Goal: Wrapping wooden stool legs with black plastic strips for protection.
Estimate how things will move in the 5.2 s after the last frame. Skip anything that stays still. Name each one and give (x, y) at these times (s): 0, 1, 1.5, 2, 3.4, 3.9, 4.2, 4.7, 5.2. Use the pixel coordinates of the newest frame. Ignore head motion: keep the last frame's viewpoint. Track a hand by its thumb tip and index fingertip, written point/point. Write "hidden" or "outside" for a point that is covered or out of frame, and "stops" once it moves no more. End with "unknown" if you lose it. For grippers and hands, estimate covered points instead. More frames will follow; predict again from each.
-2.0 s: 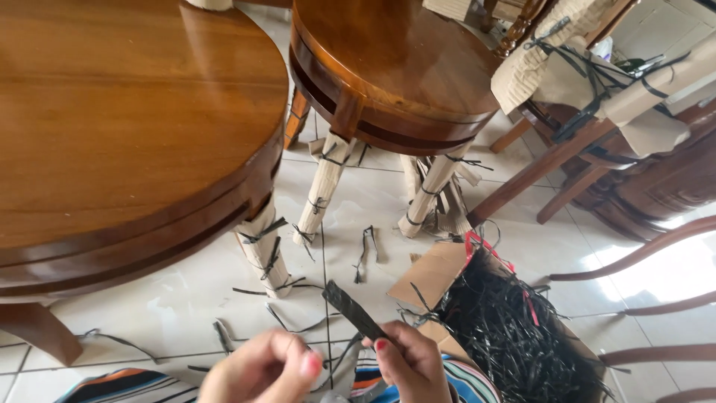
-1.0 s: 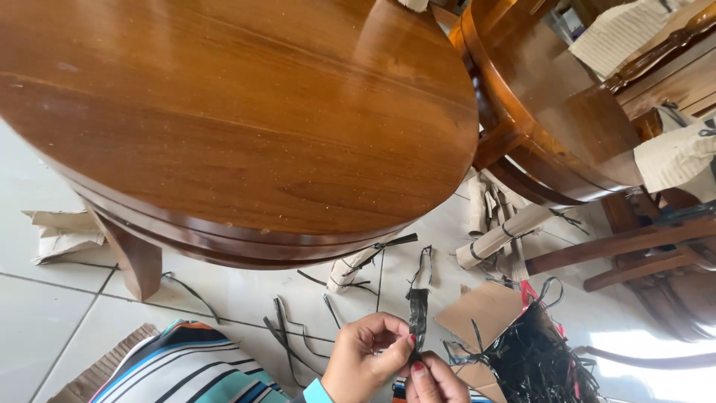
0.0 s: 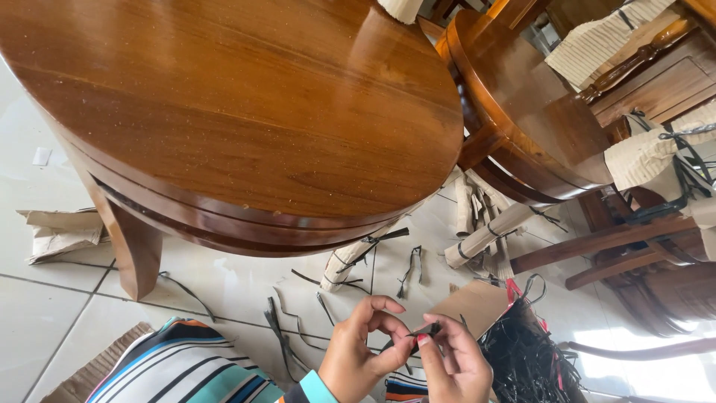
black plastic strip: (416, 337) (409, 338) (412, 338) (412, 340) (392, 337) (397, 310) (367, 321) (337, 343) (331, 343)
left hand: (410, 342)/(399, 314) (405, 328)/(406, 329) (407, 331)/(406, 332) (401, 335)/(417, 328) (374, 303)/(379, 297) (371, 310)/(360, 320) (354, 298)/(338, 324) (306, 275)/(298, 303) (308, 266)/(300, 291)
right hand: (423, 336)/(426, 319) (415, 339)/(428, 329) (425, 338)/(427, 334) (426, 338)/(426, 336) (403, 342)/(403, 341) (427, 335)/(414, 325) (373, 344)/(362, 350) (371, 345)/(371, 353) (361, 338)/(351, 348)

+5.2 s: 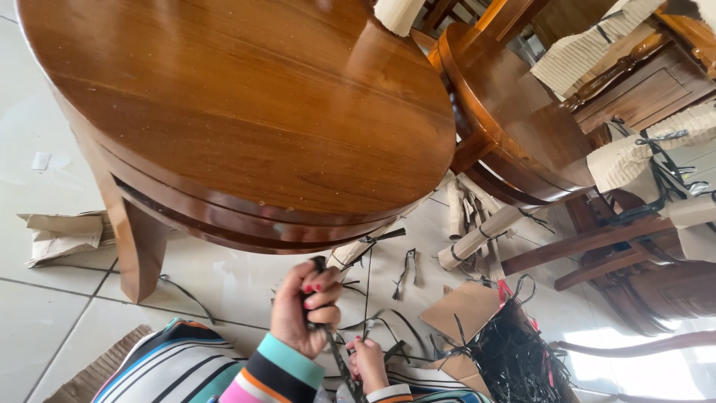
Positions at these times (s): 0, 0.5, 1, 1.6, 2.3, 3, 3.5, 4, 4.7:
black plastic strip: (331, 341) (354, 328) (381, 326) (395, 321) (395, 315) (397, 316) (403, 319) (404, 321) (397, 330)
left hand: (312, 264)/(304, 288) (368, 292)/(359, 317) (382, 324)/(376, 337) (389, 312)/(360, 260) (389, 329)/(382, 284) (390, 323)/(388, 321) (393, 335)/(389, 334) (392, 329)/(392, 330) (386, 339)/(379, 307)
right hand: (358, 339)/(349, 348) (378, 331)/(371, 322) (390, 334)/(389, 312) (396, 330)/(384, 335) (399, 322)/(398, 312) (394, 332)/(394, 338) (401, 329)/(401, 333) (403, 329)/(402, 333) (430, 320)/(423, 312)

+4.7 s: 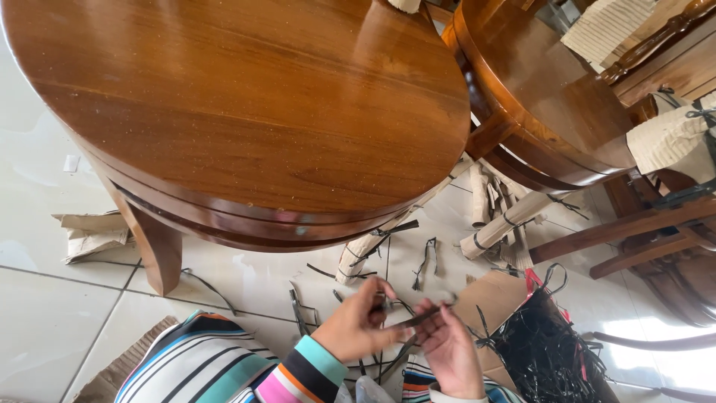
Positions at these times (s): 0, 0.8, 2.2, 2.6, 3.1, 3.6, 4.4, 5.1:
black plastic strip: (409, 324) (404, 307) (393, 332) (390, 317) (402, 322) (405, 324) (410, 333) (407, 330)
left hand: (396, 333)/(389, 300) (362, 273)/(366, 299) (334, 316)/(351, 307) (378, 329)/(370, 312) (401, 320)/(400, 318) (402, 315)/(407, 306) (405, 326)/(412, 313) (406, 323)/(405, 323)
right hand: (445, 313)/(438, 305) (406, 333)/(402, 358) (395, 345)/(400, 351) (388, 330)/(394, 337) (396, 343)/(402, 348) (401, 343)/(404, 344) (418, 330)/(410, 328) (415, 329)/(414, 326)

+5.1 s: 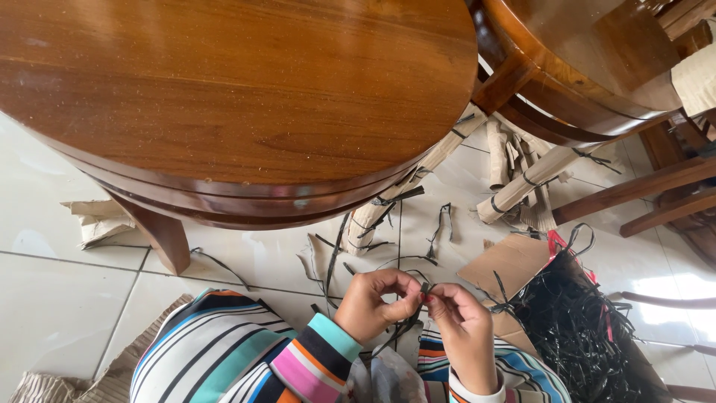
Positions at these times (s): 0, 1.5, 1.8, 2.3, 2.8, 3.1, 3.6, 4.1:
black plastic strip: (421, 302) (422, 306) (422, 306) (418, 299) (406, 291) (437, 286) (415, 299) (454, 306)
left hand: (419, 296)/(417, 296) (415, 301)/(419, 295) (417, 299)/(418, 294) (413, 286)/(414, 289) (376, 251)/(379, 257) (406, 285)/(405, 288) (382, 260)/(410, 268) (382, 339)/(396, 350)
right hand: (429, 300)/(428, 297) (431, 303)/(432, 296) (432, 303)/(432, 295) (432, 303)/(433, 299) (417, 316)/(419, 309) (461, 297)/(452, 308) (457, 302)/(454, 324) (462, 286)/(446, 289)

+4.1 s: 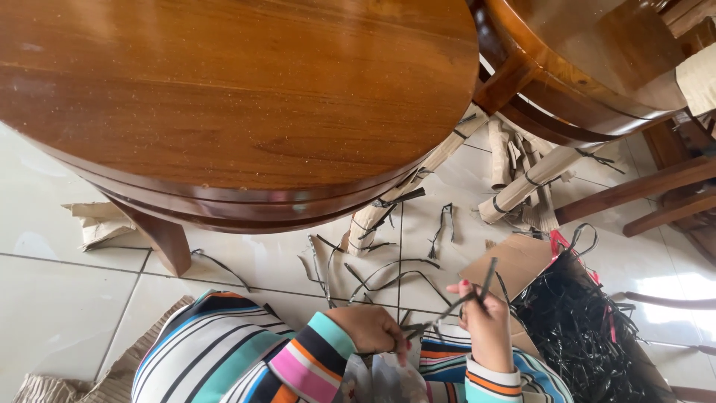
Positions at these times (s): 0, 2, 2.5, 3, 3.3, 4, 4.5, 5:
black plastic strip: (456, 306) (461, 293) (458, 296) (450, 298) (442, 303) (446, 316) stops
right hand: (465, 286)/(449, 289) (441, 304)/(438, 282) (435, 309)/(434, 285) (428, 318)/(424, 294) (435, 314)/(415, 303) (459, 327)/(459, 311) (459, 320)/(449, 318) (461, 316)/(455, 317)

